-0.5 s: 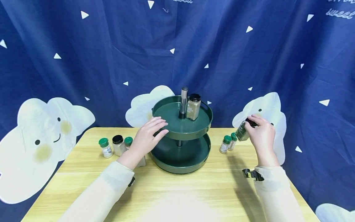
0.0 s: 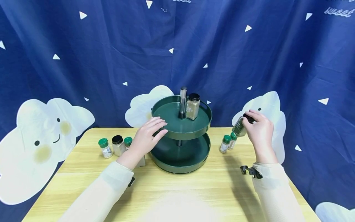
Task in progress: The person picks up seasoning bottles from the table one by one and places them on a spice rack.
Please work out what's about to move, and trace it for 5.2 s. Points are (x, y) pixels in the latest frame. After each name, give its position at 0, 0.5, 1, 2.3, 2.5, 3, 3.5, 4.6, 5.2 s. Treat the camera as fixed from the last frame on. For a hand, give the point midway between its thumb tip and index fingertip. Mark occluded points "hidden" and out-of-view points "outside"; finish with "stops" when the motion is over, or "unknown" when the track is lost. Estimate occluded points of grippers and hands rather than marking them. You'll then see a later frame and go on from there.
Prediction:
black-lidded jar of green herbs: (242, 126) (239, 121) (235, 117) (223, 108) (220, 107) (214, 106) (210, 106) (205, 111) (204, 111)
right hand: (246, 114) (242, 109) (238, 105) (226, 95) (223, 93) (217, 92) (213, 94) (204, 99) (203, 99)

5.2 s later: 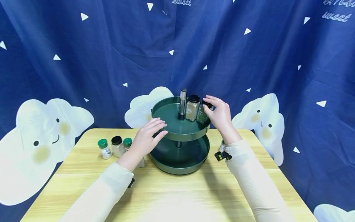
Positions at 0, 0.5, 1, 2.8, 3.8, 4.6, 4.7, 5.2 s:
right hand: (203, 101) (202, 102) (202, 101) (214, 111) (219, 120) (222, 127) (222, 128) (222, 133)

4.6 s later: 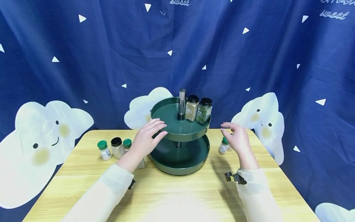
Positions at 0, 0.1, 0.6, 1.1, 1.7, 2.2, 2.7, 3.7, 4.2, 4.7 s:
right hand: (221, 127) (222, 128) (222, 132) (222, 135) (223, 137) (223, 138) (223, 139) (222, 139) (223, 137) (223, 136)

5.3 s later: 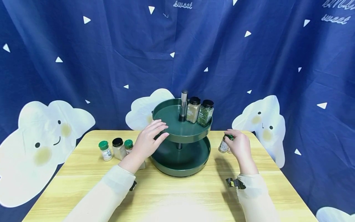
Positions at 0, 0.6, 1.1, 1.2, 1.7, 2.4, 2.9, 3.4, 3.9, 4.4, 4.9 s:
green-capped spice bottle with white label: (225, 144) (224, 140) (224, 137) (224, 135) (225, 132) (224, 125) (223, 120) (219, 115) (214, 113) (207, 114) (202, 115)
right hand: (225, 135) (225, 130) (226, 127) (226, 126) (227, 122) (227, 114) (225, 109) (222, 104) (215, 101) (208, 100) (201, 102)

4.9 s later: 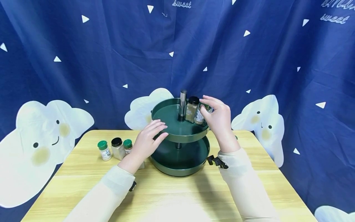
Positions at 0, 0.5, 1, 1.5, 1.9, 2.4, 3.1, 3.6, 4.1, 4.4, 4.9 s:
green-capped spice bottle with white label: (201, 115) (195, 116) (191, 118) stops
right hand: (200, 102) (194, 105) (190, 107) (188, 107) (188, 107) (188, 107) (190, 109) (194, 110) (199, 111) (203, 114) (209, 118)

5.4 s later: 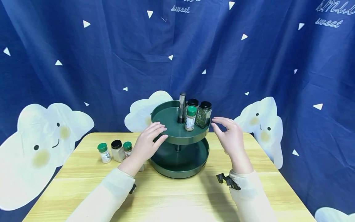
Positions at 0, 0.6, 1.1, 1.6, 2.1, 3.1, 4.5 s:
right hand: (212, 121) (217, 125) (221, 128) (225, 130) (228, 132) (231, 135) (230, 139)

